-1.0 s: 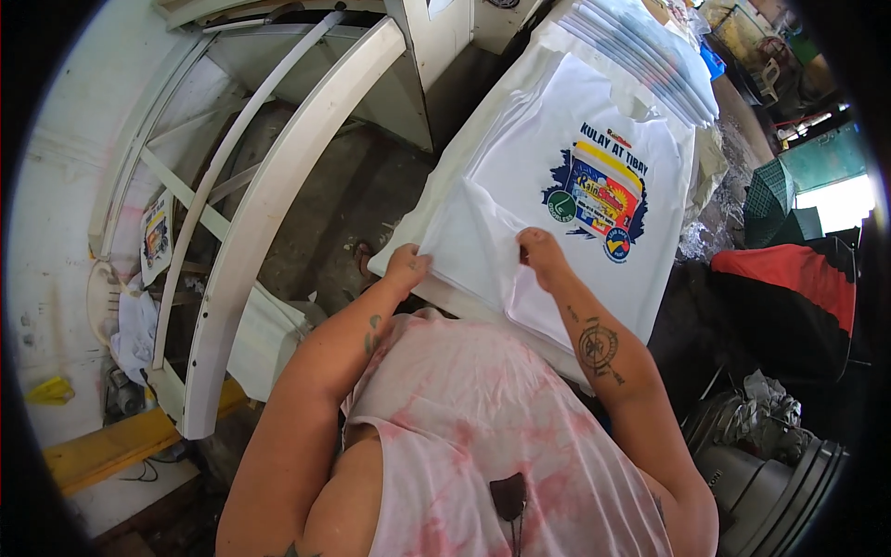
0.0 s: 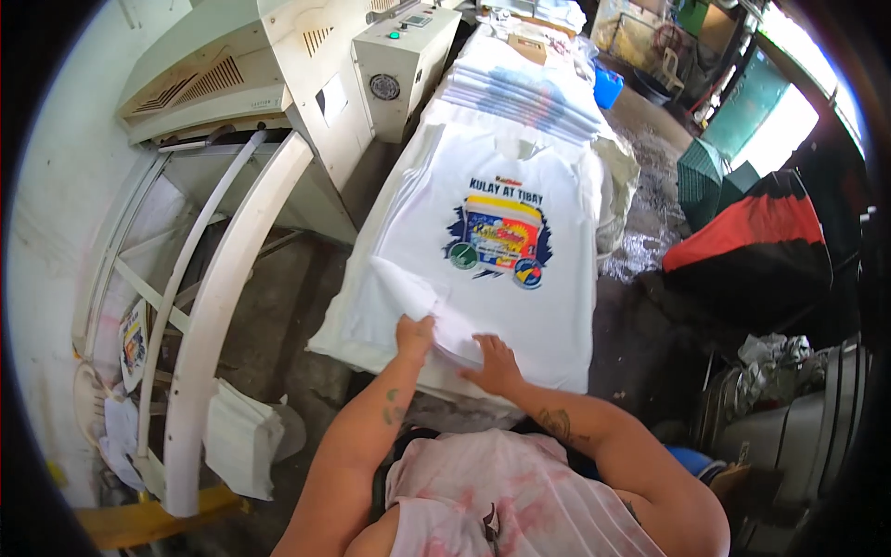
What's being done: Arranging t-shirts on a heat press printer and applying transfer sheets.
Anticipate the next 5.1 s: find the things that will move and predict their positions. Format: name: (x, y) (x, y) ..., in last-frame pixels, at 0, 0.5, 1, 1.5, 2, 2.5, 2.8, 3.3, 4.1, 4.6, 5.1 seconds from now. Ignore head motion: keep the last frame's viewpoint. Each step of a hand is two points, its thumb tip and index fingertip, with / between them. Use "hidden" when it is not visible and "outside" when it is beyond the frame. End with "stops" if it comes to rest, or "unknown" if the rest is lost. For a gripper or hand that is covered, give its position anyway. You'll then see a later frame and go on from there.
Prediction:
white printed sleeveless shirts bundle: (494, 242) (512, 235) (540, 204) (514, 185) (510, 178) (520, 148) (574, 54) (587, 56) (542, 93) (545, 89) (540, 86)
left hand: (438, 316)/(425, 312) (424, 302)/(413, 300) (438, 166)/(425, 170) (537, 239)/(522, 245) (544, 216)/(544, 218) (419, 148)/(409, 158) (452, 25)/(404, 22) (479, 11)/(450, 4) (478, 75)/(466, 91) (491, 68)/(485, 78) (510, 73)/(492, 66)
right hand: (470, 364)/(483, 336) (575, 337)/(569, 327) (604, 186)/(596, 180) (611, 233)/(608, 236) (589, 216)/(584, 223) (609, 153)/(600, 152) (669, 72)/(656, 66) (650, 54)/(640, 53) (609, 130)/(605, 135) (604, 123)/(602, 129) (579, 102)/(575, 89)

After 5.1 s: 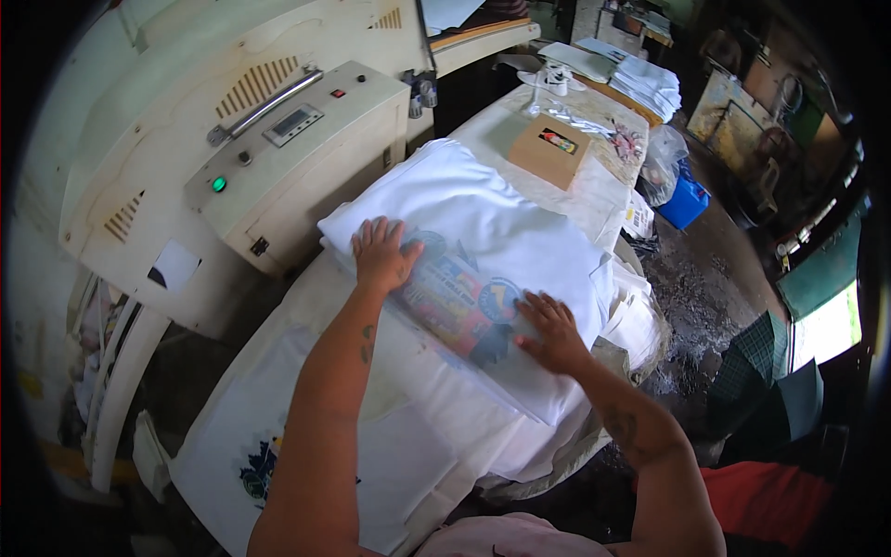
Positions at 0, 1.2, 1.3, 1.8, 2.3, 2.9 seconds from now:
white printed sleeveless shirts bundle: (471, 276) (483, 261) stops
left hand: (417, 243)/(395, 218) (486, 233)/(479, 220) (483, 312)/(464, 285) (327, 552)/(301, 552) stops
right hand: (531, 332)/(542, 296) (558, 280)/(577, 254) (565, 272)/(582, 247) (398, 327)/(399, 317) (339, 333)/(343, 318) (324, 495)/(313, 464)

